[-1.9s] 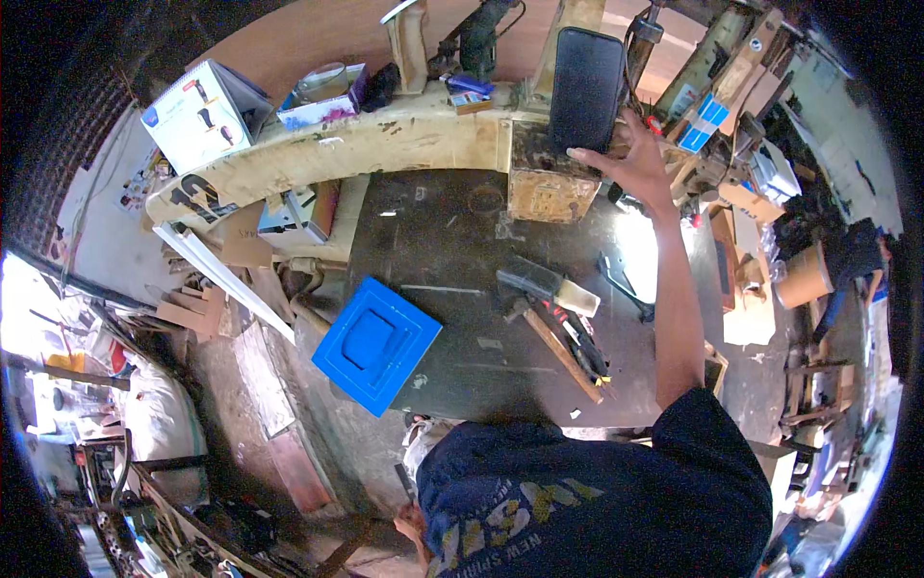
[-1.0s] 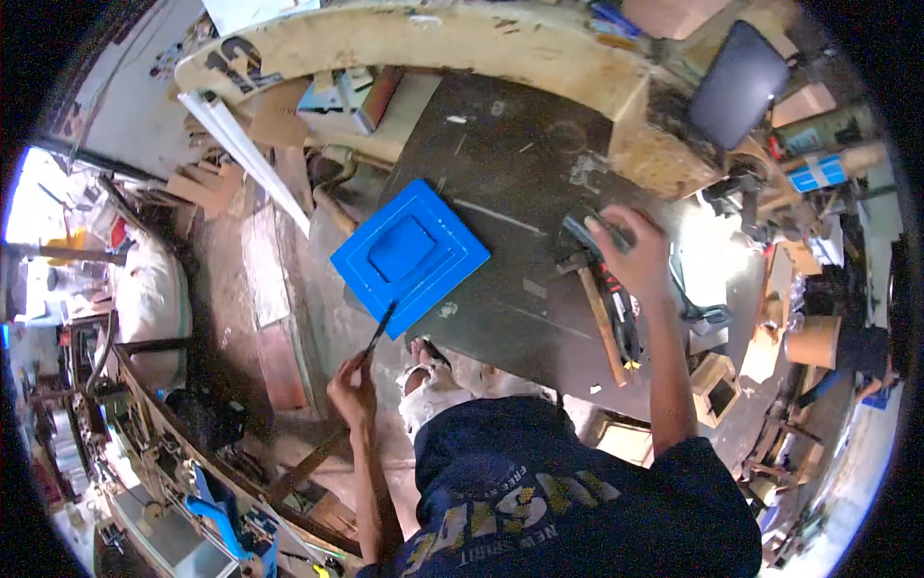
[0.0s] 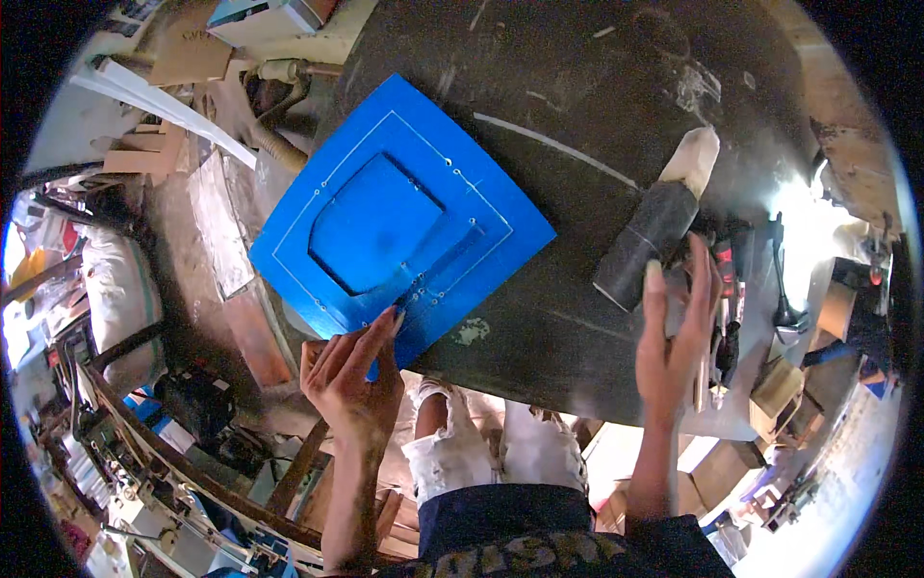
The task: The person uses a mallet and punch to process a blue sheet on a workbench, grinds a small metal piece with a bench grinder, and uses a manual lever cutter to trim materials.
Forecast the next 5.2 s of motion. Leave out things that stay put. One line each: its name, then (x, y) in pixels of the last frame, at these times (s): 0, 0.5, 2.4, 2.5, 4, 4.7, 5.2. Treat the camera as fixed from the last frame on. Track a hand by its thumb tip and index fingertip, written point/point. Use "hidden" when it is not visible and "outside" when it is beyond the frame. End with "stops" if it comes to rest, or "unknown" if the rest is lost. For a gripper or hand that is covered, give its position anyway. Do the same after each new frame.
blue die board: (397, 224) (397, 224) (397, 224) (397, 224) (397, 224) (370, 230) (373, 229)
white block mallet with black taped grip: (660, 220) (641, 191) (627, 233) (625, 234) (551, 266) (552, 279) (484, 293)
long dark steel rule strip: (440, 262) (435, 262) (435, 271) (436, 270) (436, 270) (440, 268) (415, 296)
left hand: (379, 330)/(388, 307) (377, 330)/(387, 308) (376, 345)/(386, 319) (378, 345)/(387, 319) (380, 334)/(387, 311) (389, 342)/(396, 307) (398, 341)/(391, 310)
right hand: (656, 270)/(699, 233) (635, 274)/(675, 240) (596, 299)/(621, 262) (594, 295)/(616, 261) (542, 348)/(603, 239) (519, 370)/(588, 265) (501, 361)/(523, 276)

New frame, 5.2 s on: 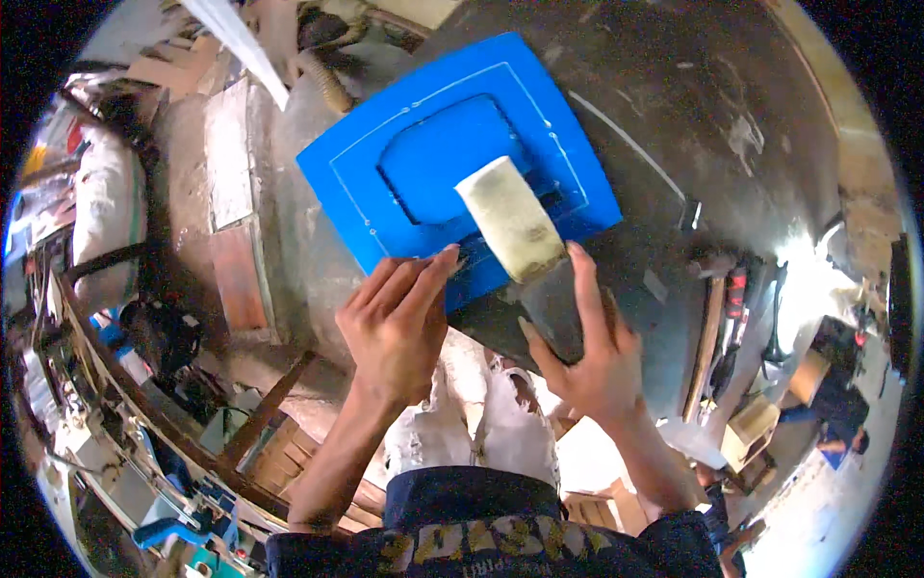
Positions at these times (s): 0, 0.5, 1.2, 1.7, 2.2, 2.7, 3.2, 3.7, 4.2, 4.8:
blue die board: (455, 162) (458, 173) (487, 212) (508, 252) (544, 258) (550, 261) (569, 248) (562, 249) (558, 249) (552, 250)
white block mallet with black taped grip: (534, 260) (675, 313) (690, 285) (736, 298) (721, 263) (794, 291) (793, 421) (792, 427) (836, 376) (817, 327)
long dark steel rule strip: (474, 243) (507, 226) (547, 263) (577, 275) (621, 274) (623, 260) (636, 252) (624, 246) stops
left hand: (439, 287)/(448, 249) (433, 294)/(395, 287) (490, 362)/(466, 349) (481, 361)/(391, 307) (523, 366)/(452, 306) (521, 370)/(454, 308) (516, 361)/(457, 293) stops
right hand: (538, 330)/(586, 250) (533, 374)/(579, 320) (620, 352)/(664, 316) (762, 301)/(798, 270) (757, 275)/(763, 219) (835, 323)/(847, 254) (817, 414)/(841, 377) (792, 515)/(830, 438) (841, 408)/(870, 340) (810, 263)/(806, 197)

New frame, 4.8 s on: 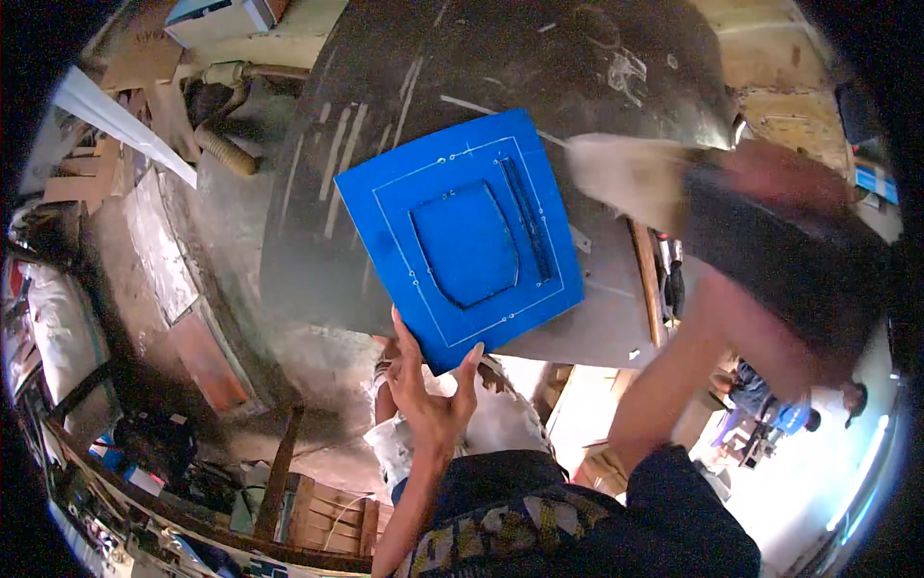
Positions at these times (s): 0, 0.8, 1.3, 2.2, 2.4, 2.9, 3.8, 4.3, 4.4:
blue die board: (462, 241) (458, 239) (457, 238) (447, 267) (439, 272) (424, 239) (430, 221) (440, 214) (440, 214)
white block mallet with black taped grip: (722, 217) (663, 275) (634, 286) (653, 143) stops
long dark steel rule strip: (531, 218) (520, 216) (518, 201) (511, 254) (509, 263) (487, 232) (494, 205) (505, 194) (504, 196)
left hand: (472, 345)/(397, 307) (471, 346)/(395, 307) (466, 352)/(392, 314) (465, 362)/(378, 335) (462, 369)/(378, 346) (449, 348)/(361, 320) (448, 339)/(357, 307) (441, 335)/(362, 298) (438, 334)/(363, 298)
right hand: (689, 165)/(669, 109) (664, 261)/(662, 224) (615, 296)/(625, 243) (616, 140)/(643, 106) (576, 188)/(564, 149) (547, 183)/(532, 135) (569, 278)/(580, 222) (567, 283)/(581, 229) (567, 285)/(582, 232)

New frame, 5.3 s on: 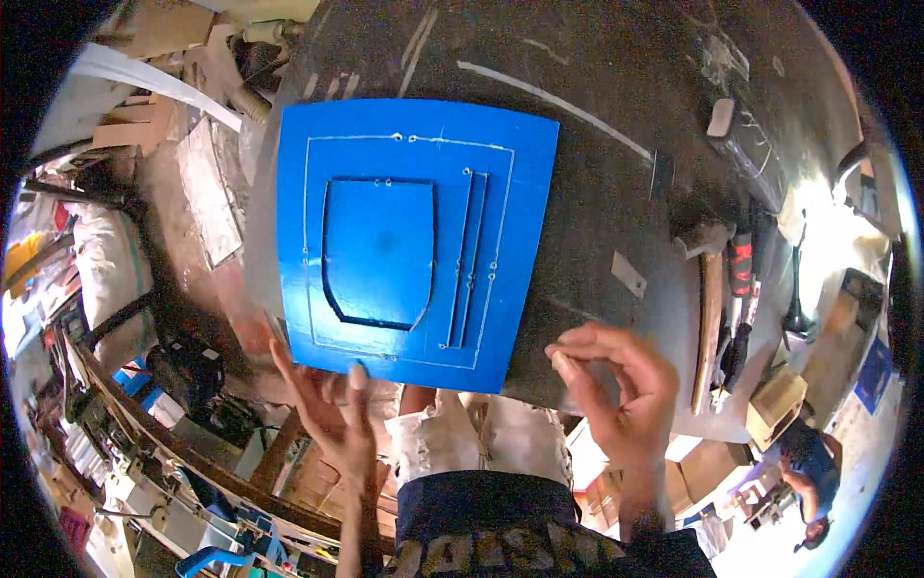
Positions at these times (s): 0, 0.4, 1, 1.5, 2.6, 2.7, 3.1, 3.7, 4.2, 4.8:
blue die board: (409, 246) (401, 258) (386, 273) (395, 270) (490, 284) (492, 278) (487, 275) (454, 243) (438, 212) (354, 195)
wooden-handled ball-peen hammer: (709, 311) (709, 311) (709, 311) (701, 299) (632, 366) (631, 362) (633, 355) (707, 317) (744, 410) (744, 410)
long dark steel rule strip: (474, 260) (464, 268) (457, 280) (463, 271) (575, 235) (584, 233) (580, 234) (495, 205) (476, 182) (405, 221)
left hand: (357, 372)/(275, 342) (389, 380)/(290, 356) (385, 388)/(285, 367) (420, 397)/(299, 358) (453, 367)/(326, 287) (452, 370)/(327, 290) (454, 362)/(336, 286) (518, 379)/(461, 328) (476, 341)/(435, 296) (298, 297)/(267, 250)
right hand: (562, 361)/(567, 338) (548, 349)/(557, 328) (556, 310)/(555, 302) (709, 305)/(740, 290) (628, 372)/(609, 382) (628, 370)/(606, 373) (631, 365)/(607, 364) (695, 314)/(702, 316) unknown

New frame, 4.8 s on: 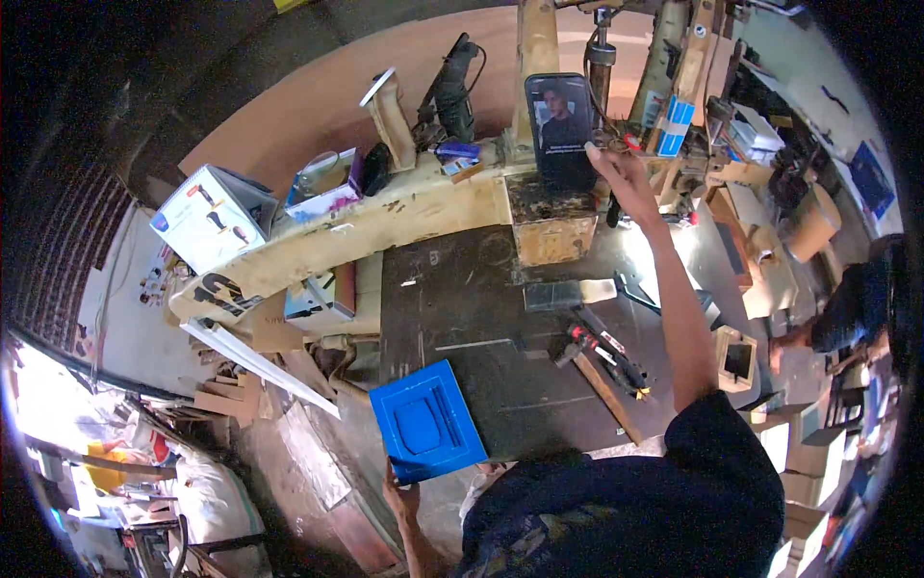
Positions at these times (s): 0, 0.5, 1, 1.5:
left hand: (410, 477)/(388, 453) (388, 470)/(382, 453) (389, 493)/(372, 498) (471, 537)/(459, 536)
right hand: (590, 151)/(596, 165) (580, 197)/(597, 149) (579, 150)/(589, 135) (574, 151)/(587, 119)

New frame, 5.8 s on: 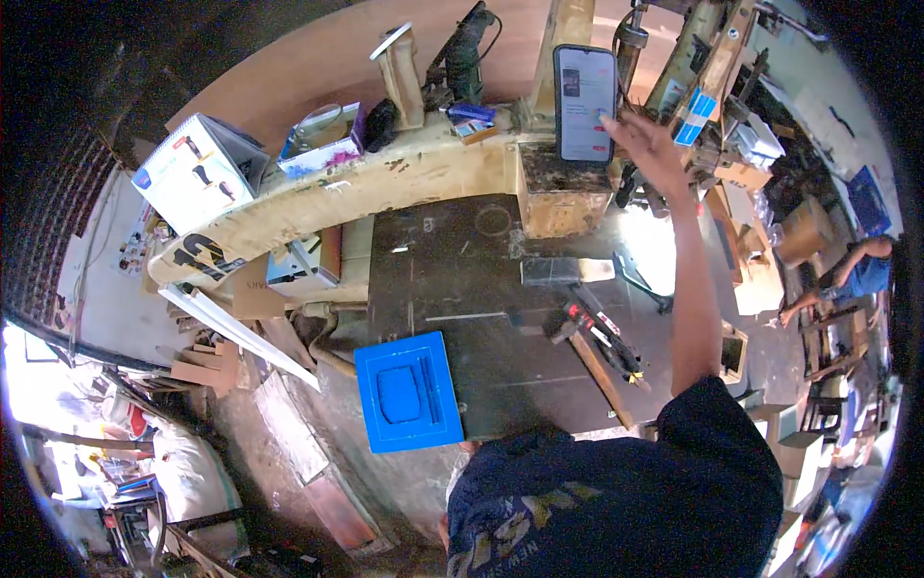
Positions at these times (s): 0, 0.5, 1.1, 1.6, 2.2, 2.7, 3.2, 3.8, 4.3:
blue die board: (407, 392) (407, 392) (407, 392) (406, 391) (415, 376) (423, 369) hidden hidden hidden
small metal piece: hidden hidden hidden hidden hidden hidden hidden (214, 567) outside
right hand: (606, 119)/(613, 107) (605, 124)/(602, 123) (626, 130)/(619, 129) (623, 143)/(627, 124) (623, 152)/(630, 132) (356, 397)/(300, 373) (124, 538)/(118, 532) (88, 485)/(90, 491) (167, 520)/(173, 515)

